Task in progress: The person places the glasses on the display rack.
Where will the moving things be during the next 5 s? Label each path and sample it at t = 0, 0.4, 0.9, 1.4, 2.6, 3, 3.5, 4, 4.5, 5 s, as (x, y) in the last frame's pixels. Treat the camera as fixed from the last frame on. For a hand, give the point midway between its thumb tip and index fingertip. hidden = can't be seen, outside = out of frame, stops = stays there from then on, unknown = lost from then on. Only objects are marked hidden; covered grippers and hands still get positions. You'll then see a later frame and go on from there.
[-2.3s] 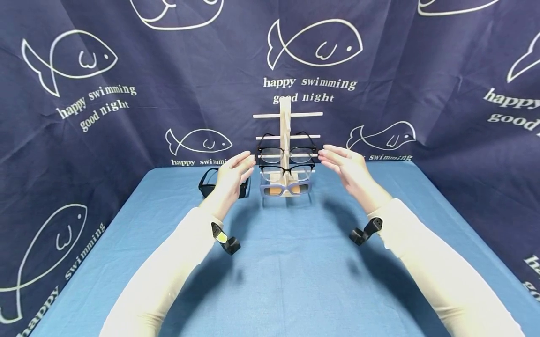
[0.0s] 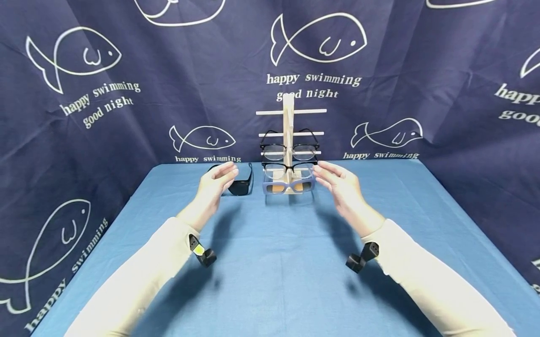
left hand: (239, 167) (234, 169) (229, 174) (219, 176) (208, 181) stops
right hand: (323, 166) (313, 168) (305, 169) (293, 171) (266, 176) (259, 177) (251, 178) (248, 179) (251, 176) (250, 173)

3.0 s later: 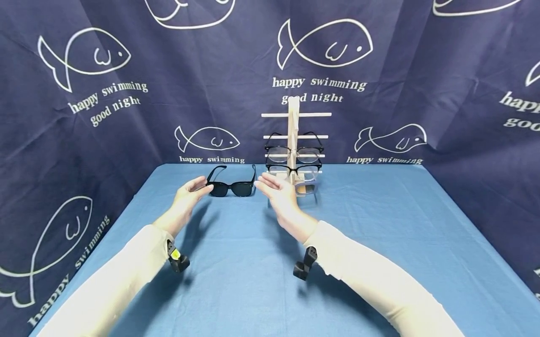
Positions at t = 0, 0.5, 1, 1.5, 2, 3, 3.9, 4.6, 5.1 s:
right hand: (263, 179) (255, 180) (252, 180) (254, 177) (254, 175) (256, 180) (252, 183) (250, 186) (248, 184)

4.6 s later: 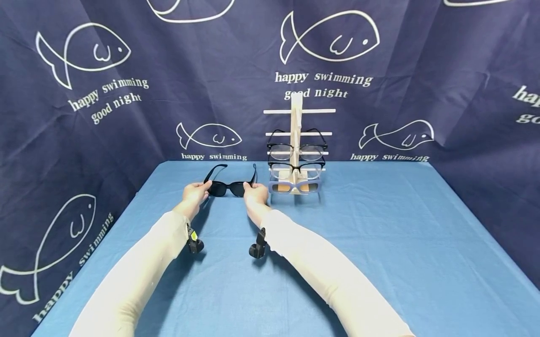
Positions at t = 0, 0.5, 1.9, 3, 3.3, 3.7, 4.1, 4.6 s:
black sunglasses: (229, 188) (225, 187) (217, 179) (212, 172) (210, 169) (209, 165) (209, 160) (209, 151)
left hand: (211, 182) (208, 183) (196, 176) (190, 168) (188, 165) (187, 162) (186, 156) (184, 147)
right hand: (252, 184) (250, 182) (244, 172) (239, 165) (237, 162) (237, 156) (237, 151) (239, 143)

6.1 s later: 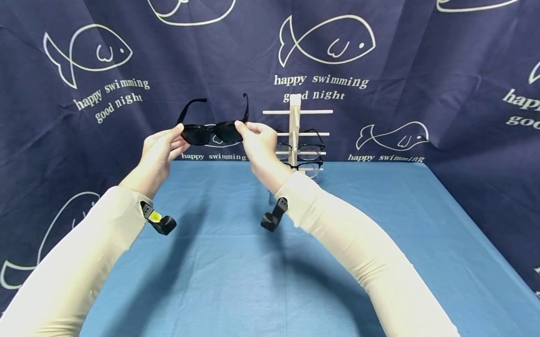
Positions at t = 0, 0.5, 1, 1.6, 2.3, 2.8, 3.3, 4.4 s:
black sunglasses: (212, 132) (223, 127) (237, 121) (257, 111) (278, 110) (285, 109) (287, 111) (295, 119)
left hand: (188, 127) (196, 122) (207, 118) (226, 108) (248, 104) (253, 103) (256, 104) (267, 113)
right hand: (244, 122) (255, 117) (268, 110) (293, 100) (315, 99) (320, 99) (324, 100) (331, 110)

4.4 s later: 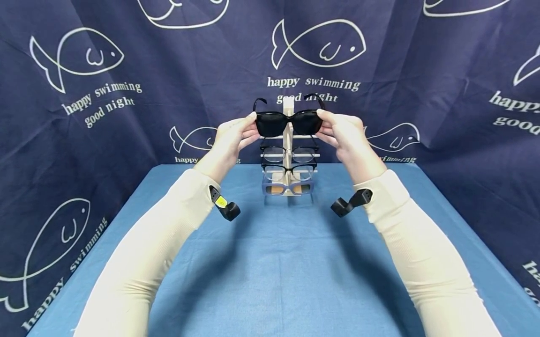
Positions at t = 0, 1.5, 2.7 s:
left hand: (261, 116) (263, 122) (256, 142)
right hand: (324, 113) (325, 119) (329, 132)

